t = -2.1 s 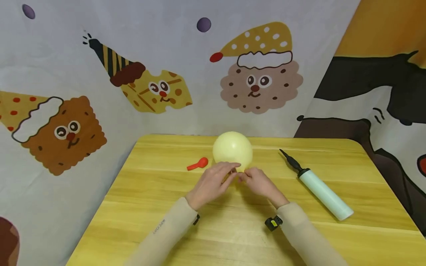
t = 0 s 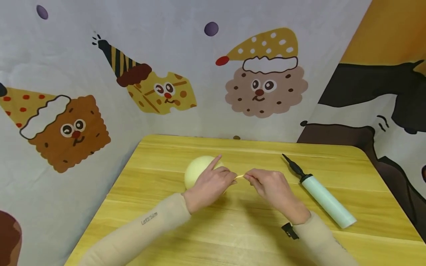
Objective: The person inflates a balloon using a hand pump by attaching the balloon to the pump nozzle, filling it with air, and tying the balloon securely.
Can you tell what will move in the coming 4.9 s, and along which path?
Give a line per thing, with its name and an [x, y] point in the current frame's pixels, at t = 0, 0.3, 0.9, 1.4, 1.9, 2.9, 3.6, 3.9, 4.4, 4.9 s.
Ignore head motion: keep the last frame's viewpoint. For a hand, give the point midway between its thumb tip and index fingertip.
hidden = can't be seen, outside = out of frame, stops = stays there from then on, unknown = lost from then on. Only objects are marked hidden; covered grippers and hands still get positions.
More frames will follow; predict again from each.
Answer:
yellow balloon: [200, 172] [197, 169] [202, 163] [233, 176] [245, 202] [223, 160] [225, 157] [224, 161] [233, 191] [228, 207]
left hand: [235, 181] [231, 171] [235, 167] [262, 186] [256, 171] [245, 161] [245, 162] [244, 164] [246, 172] [244, 181]
right hand: [247, 178] [255, 175] [279, 159] [275, 143] [249, 157] [247, 170] [248, 175] [246, 175] [250, 163] [244, 177]

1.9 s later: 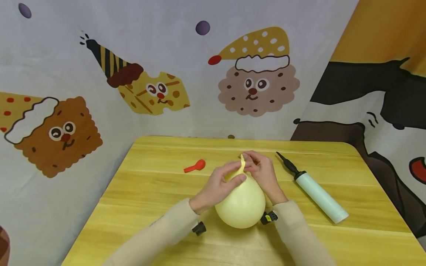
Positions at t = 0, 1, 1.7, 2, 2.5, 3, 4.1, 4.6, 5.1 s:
yellow balloon: [240, 202] [217, 160] [219, 157] [219, 161] [228, 191] [223, 206] [226, 205] [236, 205] [239, 205]
left hand: [250, 170] [239, 161] [239, 161] [238, 164] [241, 172] [239, 180] [237, 177] [243, 173] [245, 168]
right hand: [243, 156] [241, 169] [243, 174] [241, 175] [245, 162] [239, 177] [237, 174] [244, 171] [247, 170]

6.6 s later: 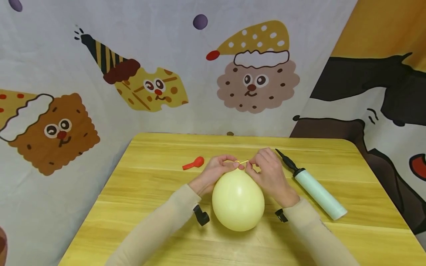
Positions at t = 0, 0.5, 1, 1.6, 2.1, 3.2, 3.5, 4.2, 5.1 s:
yellow balloon: [238, 200] [232, 206] [223, 211] [227, 206] [227, 203] [231, 184] [230, 171] [175, 149] [146, 140]
left hand: [241, 164] [239, 167] [236, 170] [239, 163] [236, 162] [215, 152] [219, 164] [173, 142] [168, 141]
right hand: [252, 164] [244, 168] [240, 174] [243, 174] [246, 176] [247, 177] [248, 167] [254, 168] [259, 169]

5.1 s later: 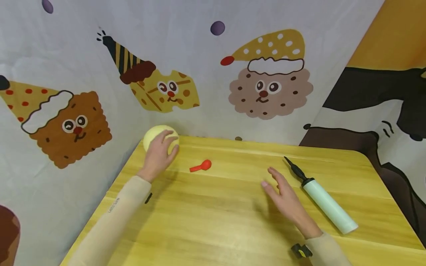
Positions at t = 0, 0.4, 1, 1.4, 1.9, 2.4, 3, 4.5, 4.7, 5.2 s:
yellow balloon: [160, 140] [176, 136] stops
red balloon: [203, 166] [205, 165] [204, 163] [212, 167] [222, 170] [223, 164] [217, 159] [225, 154] [223, 152] [220, 157]
mint green hand pump: [324, 199] [324, 199] [319, 194] [320, 195] [319, 194] [311, 190] [278, 199] [263, 193] stops
left hand: [178, 142] [198, 167] [202, 168] [209, 169] [226, 176] [228, 169] [225, 161] [231, 155] [231, 155] [229, 158]
right hand: [268, 175] [285, 177] [316, 187] [325, 194] [325, 200] [315, 194] [282, 203] [266, 198] stops

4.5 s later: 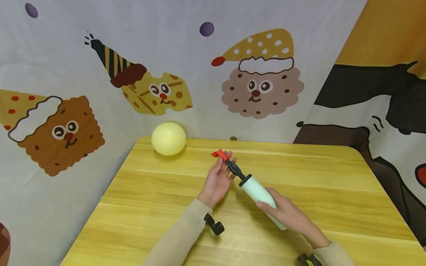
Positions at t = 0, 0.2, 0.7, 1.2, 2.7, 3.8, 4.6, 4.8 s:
red balloon: [219, 154] [217, 153] [214, 158] [213, 156] [209, 156] [208, 158] [203, 149] [200, 149]
mint green hand pump: [257, 192] [255, 192] [254, 191] [253, 190] [248, 190] [246, 191] [244, 194] [243, 196]
left hand: [225, 155] [225, 155] [223, 159] [224, 158] [218, 158] [223, 162] [215, 157] [213, 158]
right hand: [261, 197] [259, 197] [258, 197] [258, 195] [254, 196] [251, 198] [248, 201] [248, 204]

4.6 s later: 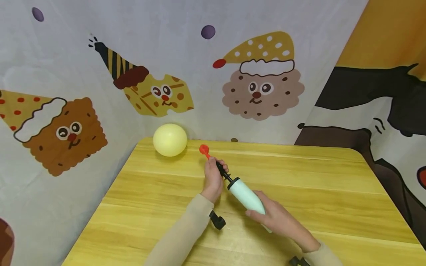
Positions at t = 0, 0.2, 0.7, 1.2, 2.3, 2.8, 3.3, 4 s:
red balloon: [204, 150] [201, 151] [203, 148] [203, 136] [204, 143] [187, 128] [195, 137] [199, 142]
mint green hand pump: [244, 195] [244, 197] [232, 192] [240, 192] [232, 191] [234, 196] [230, 190] [233, 189]
left hand: [216, 158] [214, 159] [214, 158] [216, 149] [215, 156] [202, 142] [209, 149] [211, 149]
right hand: [249, 202] [249, 205] [238, 200] [244, 200] [234, 197] [239, 204] [234, 196] [236, 195]

